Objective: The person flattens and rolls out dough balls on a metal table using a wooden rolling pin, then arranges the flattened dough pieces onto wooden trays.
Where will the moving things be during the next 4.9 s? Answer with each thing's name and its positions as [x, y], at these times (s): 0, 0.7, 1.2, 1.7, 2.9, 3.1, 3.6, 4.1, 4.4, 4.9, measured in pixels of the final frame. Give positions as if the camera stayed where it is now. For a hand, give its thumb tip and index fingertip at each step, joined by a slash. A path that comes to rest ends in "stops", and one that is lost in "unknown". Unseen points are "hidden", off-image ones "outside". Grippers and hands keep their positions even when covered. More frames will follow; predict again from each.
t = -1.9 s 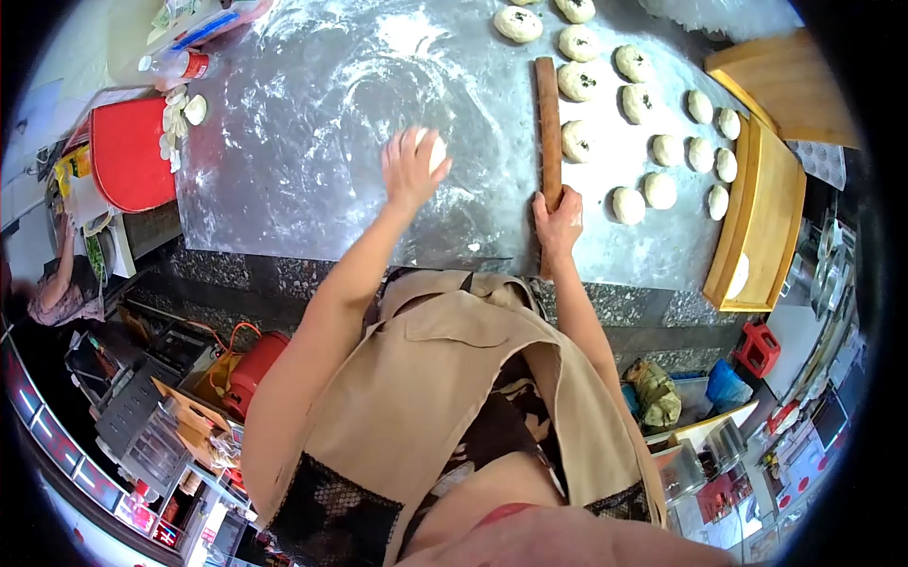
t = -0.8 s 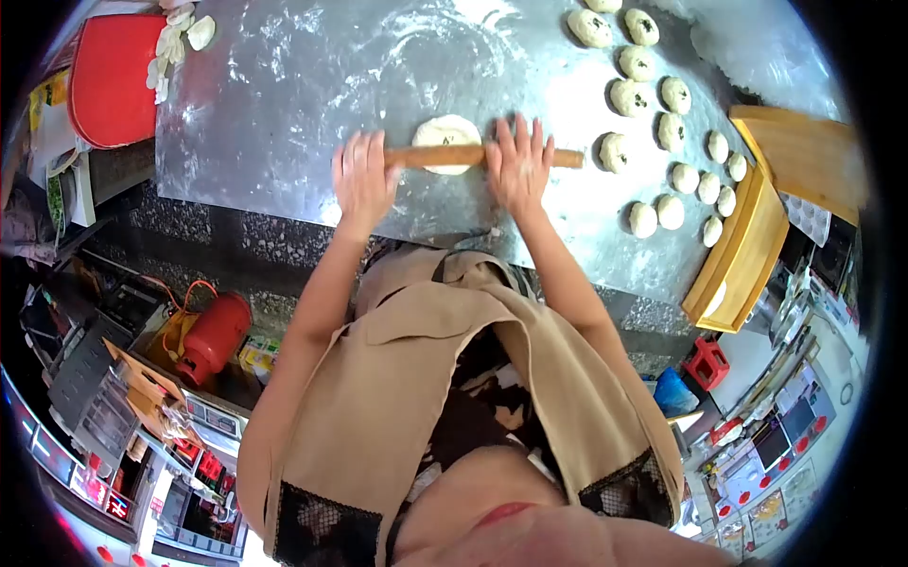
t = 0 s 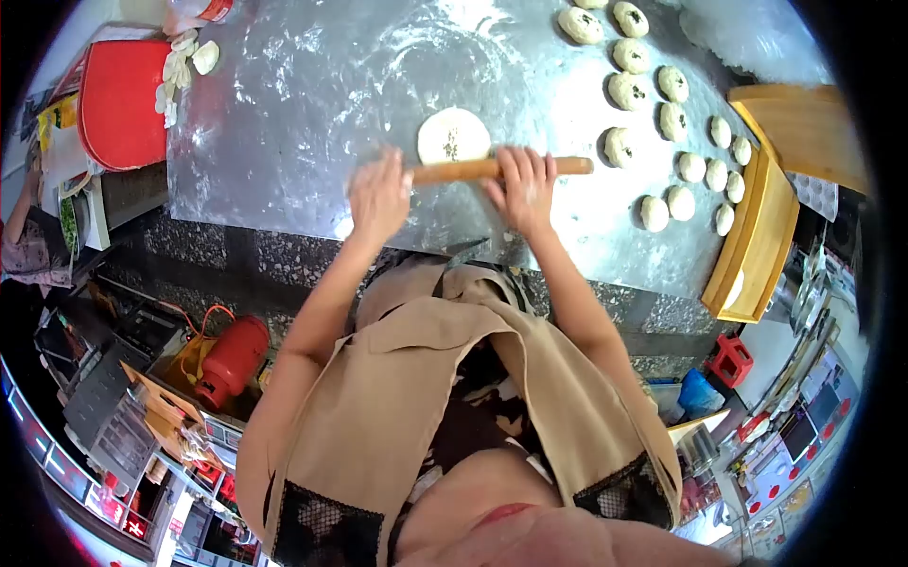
wooden rolling pin: [474, 170] [438, 132] [443, 137] [446, 205] [466, 218] [467, 219] [466, 196] [456, 191] [444, 113] [457, 208]
seed-topped dough piece: [454, 139] [454, 139] [454, 139] [454, 139] [409, 22] [417, 29] [432, 148] [432, 148] [432, 148] [423, 170]
left hand: [404, 176]/[398, 148] [384, 102]/[362, 76] [385, 124]/[371, 93] [387, 178]/[384, 160] [416, 45]/[409, 26] [435, 12]/outside [398, 177]/[379, 148] [402, 216]/[383, 180] [369, 93]/[341, 69] [388, 172]/[383, 148]
right hand: [490, 176]/[502, 146] [456, 100]/[481, 73] [468, 89]/[487, 68] [458, 220]/[467, 191] [494, 223]/[515, 202] [495, 223]/[516, 202] [492, 210]/[499, 184] [470, 196]/[496, 160] [448, 55]/[470, 26] [467, 224]/[475, 193]

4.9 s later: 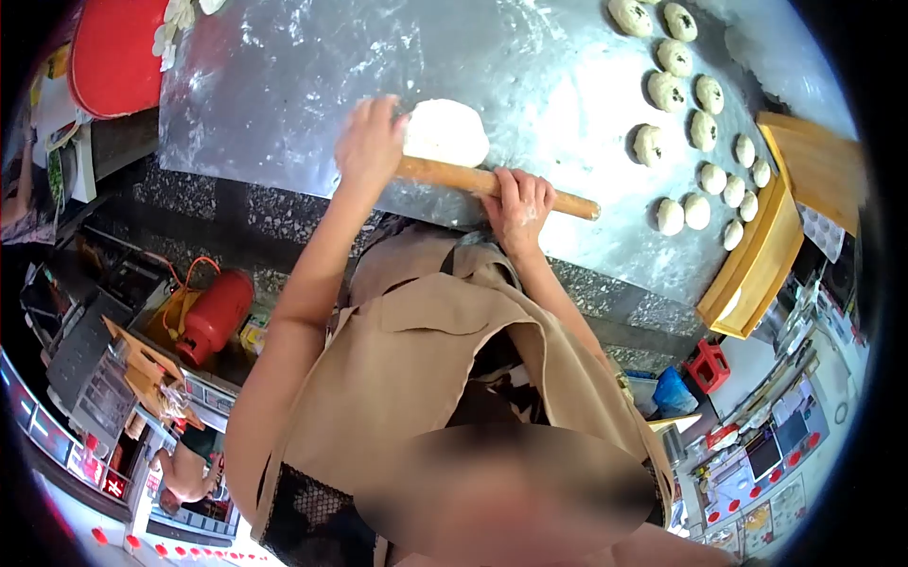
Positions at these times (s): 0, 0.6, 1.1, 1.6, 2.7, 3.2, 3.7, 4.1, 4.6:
wooden rolling pin: [472, 180] [452, 159] [463, 163] [395, 123] [548, 112] [531, 121] stops
seed-topped dough piece: [444, 136] [437, 128] [437, 128] [437, 128] [457, 116] [615, 218] [744, 319] [727, 300] [739, 313]
left hand: [406, 134]/[403, 106] [366, 161]/[347, 121] [381, 207]/[353, 176] [298, 163]/[268, 166] [449, 104]/[425, 77] [628, 283]/[639, 273] [712, 280]/[720, 271] [700, 270]/[708, 260] [590, 236]/[598, 218]
right hand: [483, 199]/[498, 169] [453, 176]/[480, 139] [497, 170]/[496, 142] [336, 68]/[329, 26] [566, 169]/[585, 145] [656, 224]/[626, 185] [760, 336]/[758, 314] [735, 310]/[734, 307] [668, 222]/[683, 208]

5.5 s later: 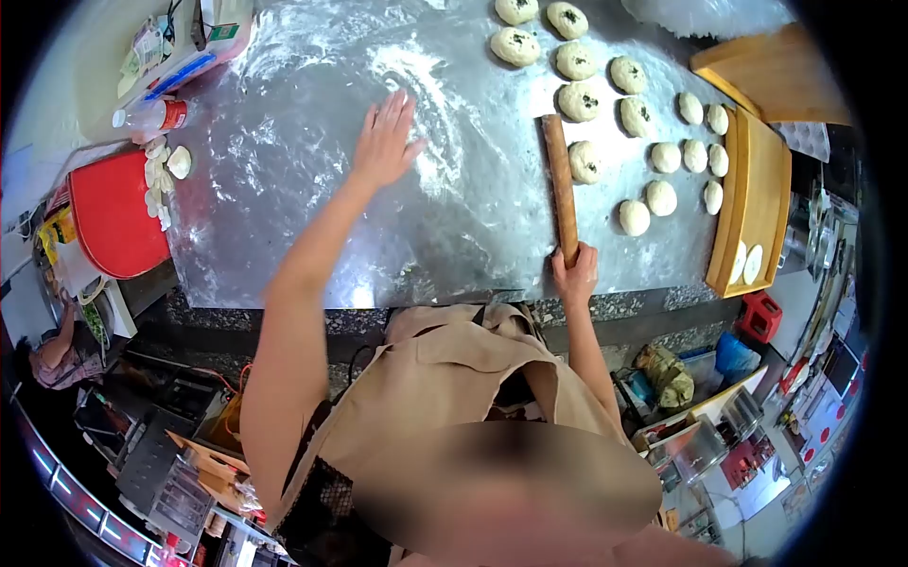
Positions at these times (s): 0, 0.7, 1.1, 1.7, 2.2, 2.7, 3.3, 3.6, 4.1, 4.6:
wooden rolling pin: [563, 198] [551, 198] [551, 195] [552, 193] [552, 192] [548, 191] [456, 178] [461, 220] [454, 193] [473, 253]
seed-topped dough piece: [585, 162] [583, 151] [469, 179] [463, 180] [491, 159] [478, 198] [442, 217] [442, 217] [442, 217] [446, 224]
left hand: [424, 140]/[415, 100] [595, 179]/[607, 149] [488, 187]/[470, 153] [478, 140]/[459, 108] [467, 165]/[469, 148] [481, 222]/[492, 190] [402, 149]/[377, 125] [416, 232]/[394, 207] [399, 175]/[376, 147] [436, 193]/[421, 167]
right hand: [560, 251]/[576, 243] [557, 253]/[573, 243] [559, 252]/[574, 246] [559, 252]/[575, 244] [560, 252]/[576, 243] [555, 252]/[571, 244] [477, 157]/[491, 122] [485, 214]/[497, 182] [476, 160]/[488, 127] [497, 253]/[491, 230]

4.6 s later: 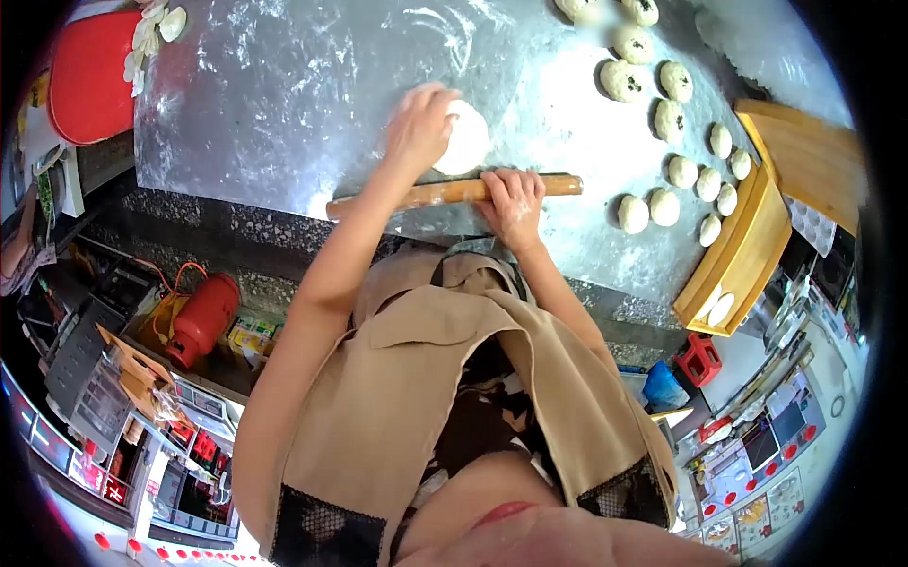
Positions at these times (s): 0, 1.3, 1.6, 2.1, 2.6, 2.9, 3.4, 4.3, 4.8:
wooden rolling pin: [455, 191] [448, 176] [439, 188] [433, 150] [415, 102] [439, 189] [434, 124] [364, 142] [427, 192]
seed-topped dough piece: [453, 137] [428, 138] [398, 150] [398, 150] [398, 150] [413, 140] [430, 137] stops
left hand: [442, 110]/[435, 78] [424, 137]/[405, 107] [382, 171]/[375, 148] [377, 155]/[356, 122] [339, 78]/[307, 55] [399, 115]/[379, 87] [377, 75]/[360, 44] [312, 168]/[276, 160] [400, 192]/[403, 154]
right hand: [484, 198]/[488, 170] [475, 193]/[489, 165] [470, 205]/[477, 179] [454, 153]/[479, 118] [427, 42]/[446, 5] [474, 198]/[470, 173] [475, 82]/[505, 56] [343, 79]/[334, 35] [502, 229]/[514, 210]

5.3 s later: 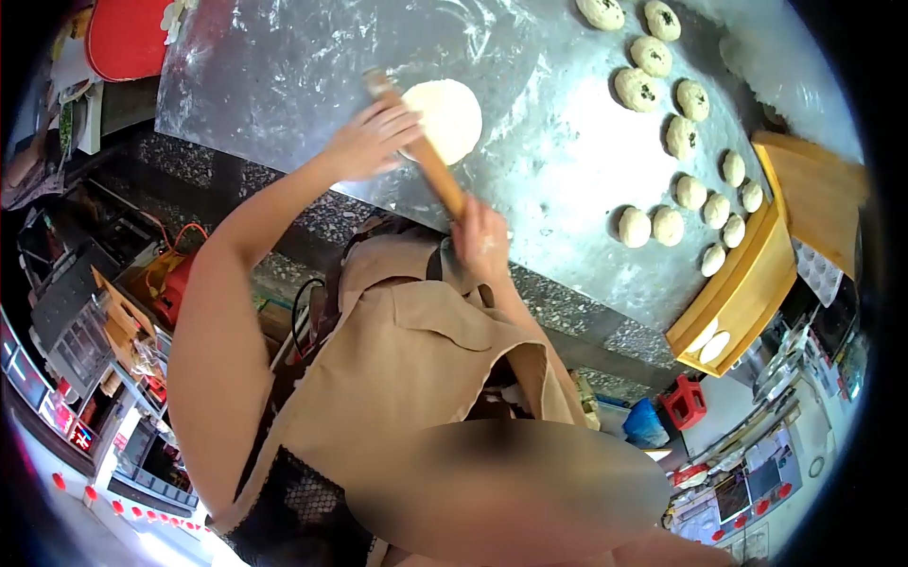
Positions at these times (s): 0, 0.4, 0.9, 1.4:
wooden rolling pin: [428, 162] [496, 136] [426, 130] [422, 164]
left hand: [395, 163]/[421, 126] [558, 132]/[572, 91] [372, 143]/[357, 110] [378, 182]/[362, 144]
right hand: [458, 226]/[470, 195] [515, 212]/[531, 188] [456, 107]/[471, 66] [483, 187]/[484, 163]

